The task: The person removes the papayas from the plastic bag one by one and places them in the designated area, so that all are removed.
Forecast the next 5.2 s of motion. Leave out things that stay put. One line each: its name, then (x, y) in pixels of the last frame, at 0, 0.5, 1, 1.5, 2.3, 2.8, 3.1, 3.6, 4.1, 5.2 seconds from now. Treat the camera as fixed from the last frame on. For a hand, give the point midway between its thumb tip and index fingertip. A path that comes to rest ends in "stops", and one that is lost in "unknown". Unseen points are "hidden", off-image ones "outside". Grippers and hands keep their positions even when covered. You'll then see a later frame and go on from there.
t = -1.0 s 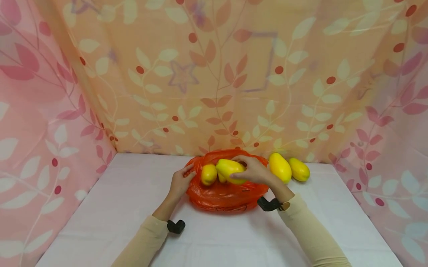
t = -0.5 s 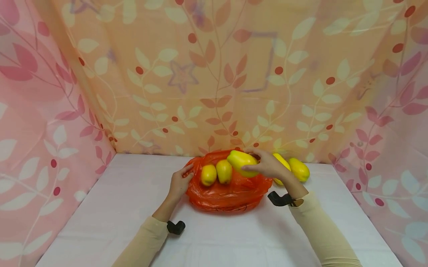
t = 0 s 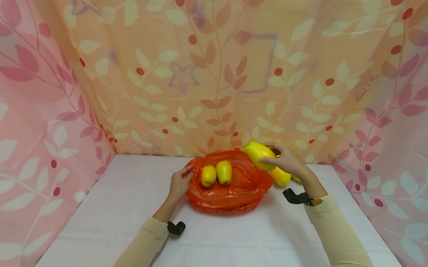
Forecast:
yellow papaya: (261, 156) (275, 150) (286, 147) (295, 149) (304, 155) (314, 159) (318, 162) (321, 171) (319, 176) (318, 176)
right hand: (261, 153) (278, 147) (289, 143) (297, 145) (309, 151) (317, 156) (322, 158) (324, 167) (323, 173) (324, 174)

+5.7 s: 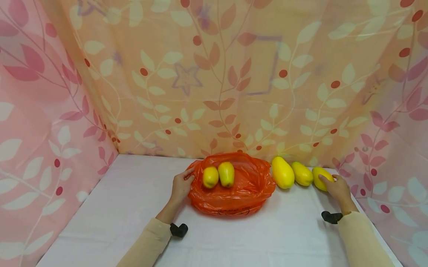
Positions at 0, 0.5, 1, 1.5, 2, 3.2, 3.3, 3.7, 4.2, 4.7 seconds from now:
right hand: (330, 177) (333, 176) (342, 170) (333, 158) (312, 150) (253, 156) (250, 156) (236, 158) (223, 162) (213, 167)

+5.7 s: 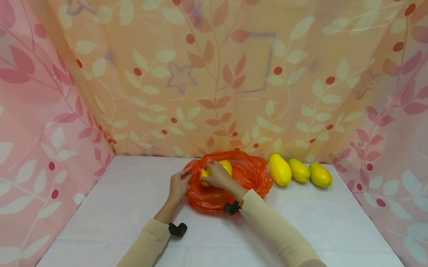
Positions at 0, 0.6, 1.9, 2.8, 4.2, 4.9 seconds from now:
yellow papaya: (207, 177) (206, 181) (209, 177) (218, 169) (241, 160) (261, 166)
right hand: (201, 175) (202, 179) (206, 176) (217, 167) (240, 158) (263, 163)

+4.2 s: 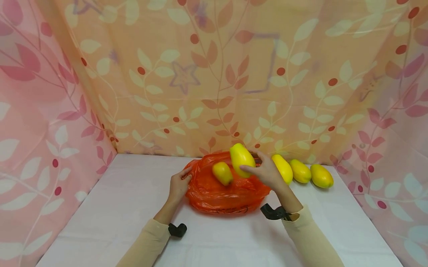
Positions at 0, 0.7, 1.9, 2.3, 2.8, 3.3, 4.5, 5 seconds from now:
yellow papaya: (243, 160) (262, 166) (291, 182) (298, 186) (301, 190) (305, 192) (301, 195) (300, 195)
right hand: (243, 158) (265, 164) (294, 179) (301, 183) (305, 187) (308, 190) stops

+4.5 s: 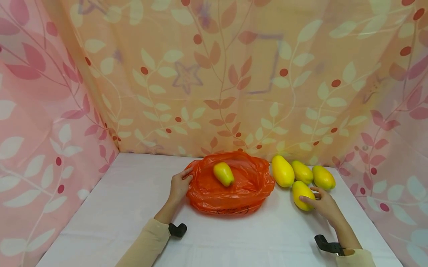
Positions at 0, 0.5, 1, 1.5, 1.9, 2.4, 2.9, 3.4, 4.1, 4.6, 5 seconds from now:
right hand: (307, 193) (309, 193) (311, 193) (318, 189) (317, 180) (302, 166) (272, 153) (251, 152) (235, 157) (229, 163) (227, 165)

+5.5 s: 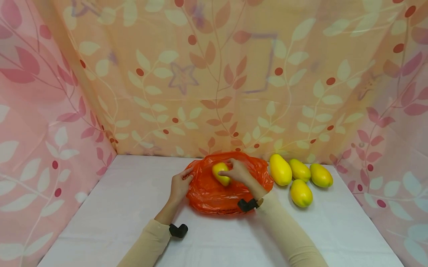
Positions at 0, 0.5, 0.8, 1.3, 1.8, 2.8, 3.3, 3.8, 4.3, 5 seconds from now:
yellow papaya: (221, 174) (221, 173) (221, 173) (221, 173) (222, 172) (233, 158) (253, 151) (272, 152) (283, 154) (300, 159)
right hand: (221, 168) (220, 171) (220, 170) (220, 171) (220, 169) (233, 155) (255, 147) (274, 148) (286, 148) (304, 154)

